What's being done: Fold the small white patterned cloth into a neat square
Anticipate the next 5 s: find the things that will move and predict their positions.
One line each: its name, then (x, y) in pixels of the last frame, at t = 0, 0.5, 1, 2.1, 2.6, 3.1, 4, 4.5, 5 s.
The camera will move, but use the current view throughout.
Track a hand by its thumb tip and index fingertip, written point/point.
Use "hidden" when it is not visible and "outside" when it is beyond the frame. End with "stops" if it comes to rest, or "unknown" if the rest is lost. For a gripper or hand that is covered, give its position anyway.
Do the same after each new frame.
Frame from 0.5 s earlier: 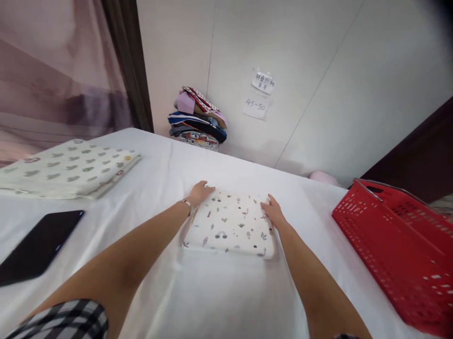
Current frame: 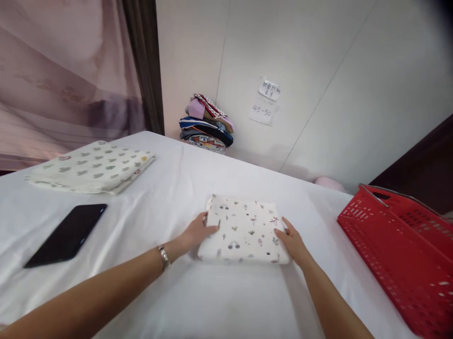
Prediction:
small white patterned cloth: (243, 230) (259, 245) (255, 245) (250, 249) (250, 249) (250, 248) (252, 244) (252, 254) (252, 221)
left hand: (220, 229)/(212, 217) (217, 217)/(214, 215) (218, 215)/(218, 216) (217, 216)/(216, 218) (216, 218)/(215, 219) (216, 218)/(216, 218) (214, 218)/(217, 204) (215, 225)/(225, 214) (221, 195)/(219, 188)
right hand: (277, 229)/(283, 218) (238, 254)/(238, 233) (200, 324)/(199, 281) (263, 209)/(260, 210) (267, 207)/(264, 207) (268, 206)/(270, 200) (278, 206)/(277, 195) (289, 225)/(283, 199) (305, 210)/(307, 180)

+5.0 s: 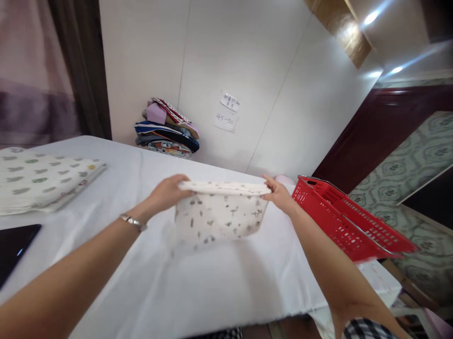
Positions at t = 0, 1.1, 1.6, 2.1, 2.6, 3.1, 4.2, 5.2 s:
small white patterned cloth: (222, 213) (201, 219) stops
left hand: (193, 194)/(190, 189) (185, 235)/(186, 232) (192, 234)/(193, 237) (192, 235)/(191, 237) (193, 236)/(194, 236) (193, 232)/(192, 238) (194, 238)/(196, 235) (195, 238)/(195, 239)
right hand: (260, 196)/(261, 175) (232, 237)/(225, 233) (225, 233)/(220, 236) (226, 236)/(222, 237) (226, 234)/(222, 237) (225, 237)/(221, 237) stops

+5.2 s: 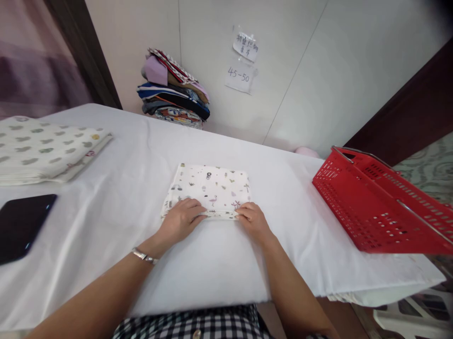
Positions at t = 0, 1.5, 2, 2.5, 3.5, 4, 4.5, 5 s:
left hand: (204, 214)/(205, 214) (171, 211)/(175, 214) (166, 215)/(175, 214) (167, 213)/(173, 215) (161, 219)/(168, 218) (161, 222)/(169, 217) (162, 220)/(166, 218) (192, 218)/(200, 207)
right hand: (238, 215)/(233, 215) (246, 217)/(244, 211) (246, 217)/(244, 211) (246, 217)/(244, 211) (246, 218)/(244, 211) (246, 217)/(244, 211) (246, 218)/(244, 214) (247, 218)/(245, 215)

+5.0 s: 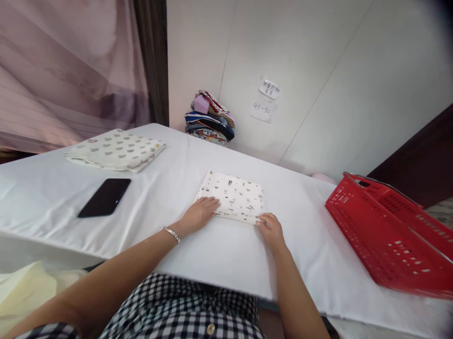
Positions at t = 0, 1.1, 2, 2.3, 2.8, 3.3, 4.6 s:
small white patterned cloth: (231, 198) (231, 196) (231, 195) (231, 197) (239, 207) (242, 205) (242, 204)
left hand: (215, 212)/(221, 205) (222, 215)/(230, 211) (203, 207)/(206, 205) (201, 197)/(200, 195) (218, 221)/(222, 222) (205, 196)/(210, 189) (214, 209)/(221, 208)
right hand: (259, 222)/(257, 220) (252, 222)/(245, 216) (262, 223)/(256, 220) (261, 213)/(261, 208) (266, 208)/(263, 202) (233, 240)/(230, 231) (234, 234)/(232, 236)

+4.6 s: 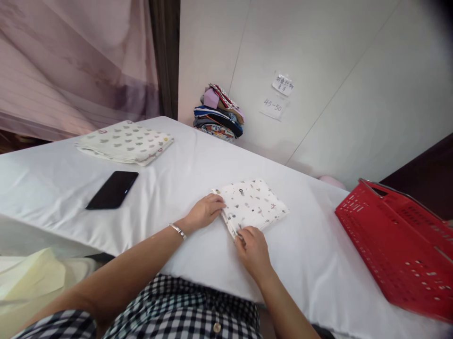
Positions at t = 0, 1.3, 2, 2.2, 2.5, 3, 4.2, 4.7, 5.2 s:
left hand: (220, 209)/(227, 208) (219, 215)/(229, 211) (223, 211)/(230, 210) (223, 212)/(230, 211) (225, 217)/(230, 212) (226, 216)/(231, 211) (221, 207)/(227, 206) (220, 202)/(226, 200) (219, 201)/(225, 201)
right hand: (239, 237)/(238, 238) (241, 238)/(238, 238) (245, 235)/(240, 236) (247, 234)/(242, 234) (247, 233)/(242, 234) (249, 232)/(245, 234) (247, 238)/(241, 233) (252, 236)/(244, 233) (243, 239)/(236, 237)

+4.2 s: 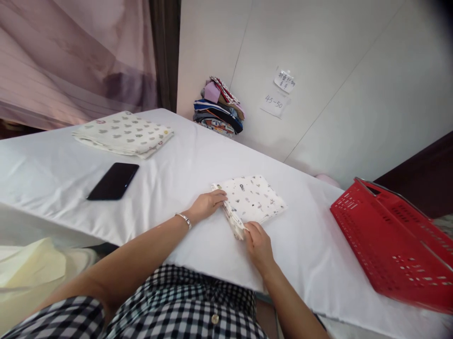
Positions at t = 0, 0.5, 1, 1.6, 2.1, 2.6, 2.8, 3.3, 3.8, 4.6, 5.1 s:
left hand: (222, 201)/(228, 201) (221, 196)/(226, 195) (220, 195)/(225, 195) (218, 197)/(225, 195) (222, 201)/(221, 202) (224, 205)/(221, 212) (224, 206)/(222, 212) (226, 208)/(224, 213) (226, 209)/(225, 213) (229, 193)/(223, 200) (219, 186)/(216, 190)
right hand: (248, 231)/(241, 226) (252, 228)/(245, 226) (243, 232)/(236, 230) (241, 233)/(235, 229) (239, 226)/(239, 229) (230, 216)/(234, 217) (231, 215)/(233, 215) (235, 212)/(233, 216) (230, 219)/(230, 218) (231, 221)/(228, 218) (232, 226)/(226, 219)

